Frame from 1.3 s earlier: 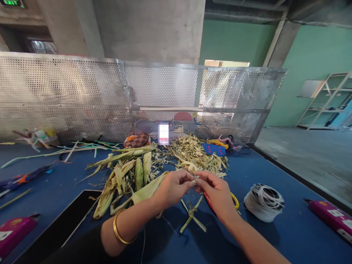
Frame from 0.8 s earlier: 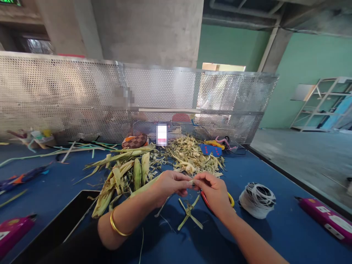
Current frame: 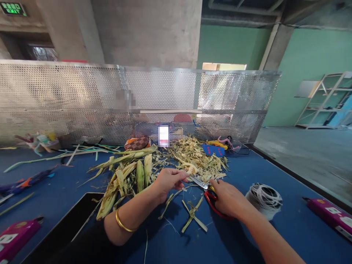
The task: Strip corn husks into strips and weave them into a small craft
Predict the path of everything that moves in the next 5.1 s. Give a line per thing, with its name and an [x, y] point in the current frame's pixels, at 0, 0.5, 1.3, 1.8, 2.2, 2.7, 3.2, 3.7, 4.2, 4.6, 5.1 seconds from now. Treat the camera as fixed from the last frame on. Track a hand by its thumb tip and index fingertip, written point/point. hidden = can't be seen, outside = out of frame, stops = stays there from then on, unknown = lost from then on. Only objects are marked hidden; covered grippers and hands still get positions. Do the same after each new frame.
red and yellow scissors: [210, 190] [211, 182] [201, 186] [203, 183] [214, 173] [192, 175] [194, 173] stops
small folded corn husk piece: [188, 175] [181, 167] [180, 167] [180, 167] [183, 166] [169, 188] [170, 192] [202, 213] [229, 229] [216, 223] [211, 219]
thin piece of wire: hidden hidden hidden hidden hidden hidden [226, 195] [229, 197] [235, 228] [224, 217] [227, 223]
left hand: [190, 173]/[188, 179] [182, 164]/[180, 169] [182, 165]/[181, 168] [181, 166]/[181, 168] [183, 165]/[184, 169] [171, 188]/[169, 193] [173, 195]/[170, 197] [208, 216]/[202, 224] [231, 229]/[233, 240] [217, 224]/[218, 232] [214, 220]/[212, 227]
right hand: [222, 200]/[211, 183] [209, 189]/[204, 177] [194, 193]/[191, 183] [197, 187]/[196, 181] [214, 178]/[215, 170] [195, 173]/[189, 168] [237, 218]/[232, 213] [238, 214]/[239, 222] outside [248, 202]/[265, 193] [258, 198]/[251, 179]

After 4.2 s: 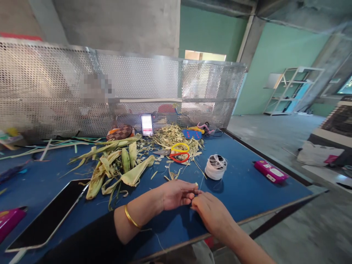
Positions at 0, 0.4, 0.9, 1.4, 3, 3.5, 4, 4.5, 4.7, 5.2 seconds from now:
red and yellow scissors: [174, 153] [174, 153] [174, 153] [171, 152] [229, 186] [224, 182] [219, 180] stops
white spool of wire: [216, 166] [216, 166] [222, 166] [222, 162] stops
small folded corn husk piece: [196, 186] [187, 183] [184, 182] [185, 185] [185, 185] [188, 193] [178, 197] [167, 181] [170, 183] [182, 178]
thin piece of wire: [200, 183] [193, 178] [195, 182] [192, 183] [194, 181] [194, 182] [184, 196] hidden hidden hidden
left hand: [198, 185]/[198, 191] [189, 184]/[189, 188] [186, 182]/[185, 187] [187, 185]/[185, 190] [187, 186]/[186, 190] [191, 193]/[188, 197] [180, 198]/[178, 204] [169, 181]/[167, 185] [172, 182]/[169, 189] [176, 179]/[171, 180]
right hand: [194, 206]/[192, 211] [209, 165]/[221, 158] [220, 164]/[217, 152] [185, 154]/[180, 151] [223, 181]/[225, 191] [223, 184]/[226, 183] [194, 186]/[189, 185] [183, 179]/[179, 177] [169, 185]/[166, 182] [185, 175]/[184, 179]

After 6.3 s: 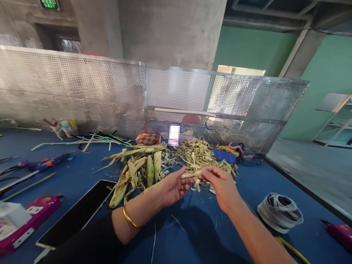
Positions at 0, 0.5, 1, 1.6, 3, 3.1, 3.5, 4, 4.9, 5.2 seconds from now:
cross-shaped corn husk figure: [195, 175] [208, 169] [219, 163] [250, 154] [206, 175] [205, 176] [201, 183] [201, 184] [203, 199] [204, 195]
small folded corn husk piece: [200, 172] [212, 168] [223, 162] [256, 153] [211, 173] [209, 175] [205, 182] [204, 182] [205, 195] [204, 191]
right hand: [201, 171]/[200, 173] [213, 165]/[212, 167] [224, 161]/[225, 162] [260, 154]/[260, 155] [213, 170]/[211, 172] [211, 172]/[210, 175] [206, 178]/[206, 182] [206, 178]/[207, 184] [205, 189]/[209, 196] [205, 184]/[207, 191]

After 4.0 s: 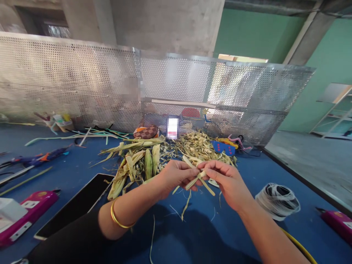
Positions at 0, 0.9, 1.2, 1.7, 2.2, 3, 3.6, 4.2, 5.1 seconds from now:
cross-shaped corn husk figure: [199, 176] [201, 191] [202, 187] [200, 175] [201, 172] [197, 175] [199, 179] [200, 176] [197, 175]
small folded corn husk piece: [202, 174] [203, 186] [203, 182] [198, 174] hidden hidden hidden hidden hidden
left hand: [204, 171]/[202, 180] [203, 190]/[201, 193] [204, 188]/[204, 188] [203, 175]/[203, 176] [203, 173]/[204, 176] [197, 174]/[199, 178] [199, 180]/[200, 185] [206, 176]/[200, 174] [204, 178]/[200, 176]
right hand: [205, 170]/[206, 176] [203, 181]/[207, 187] [203, 176]/[206, 183] [202, 170]/[201, 175] [202, 170]/[203, 175] [202, 175]/[197, 180] [201, 174]/[204, 173] [203, 170]/[208, 167] [201, 173]/[205, 169]

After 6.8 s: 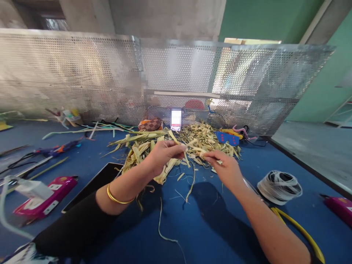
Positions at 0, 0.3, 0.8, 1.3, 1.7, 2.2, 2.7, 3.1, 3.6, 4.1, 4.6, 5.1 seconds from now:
cross-shaped corn husk figure: [183, 151] [164, 150] [166, 158] [206, 161] [200, 159] [206, 173] [199, 158] [201, 163] [202, 159] [204, 163] [205, 170] [203, 171]
left hand: [188, 148]/[185, 153] [166, 147]/[163, 153] [169, 153]/[169, 157] [211, 160]/[211, 161] [202, 157]/[200, 161] [214, 176]/[209, 180] [203, 159]/[200, 164] [202, 167]/[199, 168] [209, 161]/[204, 159] [211, 166]/[207, 165] [211, 173]/[208, 171] [207, 175]/[202, 173]
right hand: [205, 158]/[201, 158] [181, 173]/[179, 173] [187, 160]/[188, 164] [210, 156]/[214, 161] [210, 161]/[212, 166] [211, 162]/[212, 168] [204, 163]/[206, 171] [210, 163]/[209, 170] [204, 164]/[206, 169] [207, 162]/[212, 169] stops

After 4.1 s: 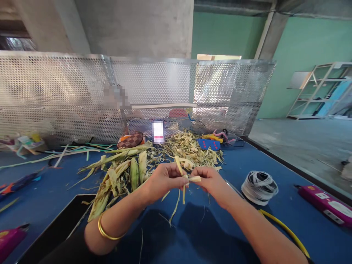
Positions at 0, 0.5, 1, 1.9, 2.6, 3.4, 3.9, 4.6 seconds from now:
cross-shaped corn husk figure: [185, 179] [186, 186] [184, 188] [178, 174] [185, 189] [178, 174] [182, 177] [181, 177]
thin piece of wire: hidden hidden [188, 176] [183, 178] [183, 180] [183, 182] [189, 176] [197, 169]
left hand: [191, 182]/[187, 180] [191, 190]/[188, 188] [189, 192]/[184, 190] [183, 176]/[179, 177] [190, 191]/[186, 190] [184, 174]/[179, 175] [189, 177]/[184, 176] [187, 173]/[185, 175]
right hand: [188, 176]/[195, 183] [189, 177]/[194, 183] [189, 179]/[194, 186] [186, 182]/[190, 189] [188, 179]/[193, 186] [186, 183]/[190, 192] [190, 179]/[192, 184] [204, 162]/[204, 167]

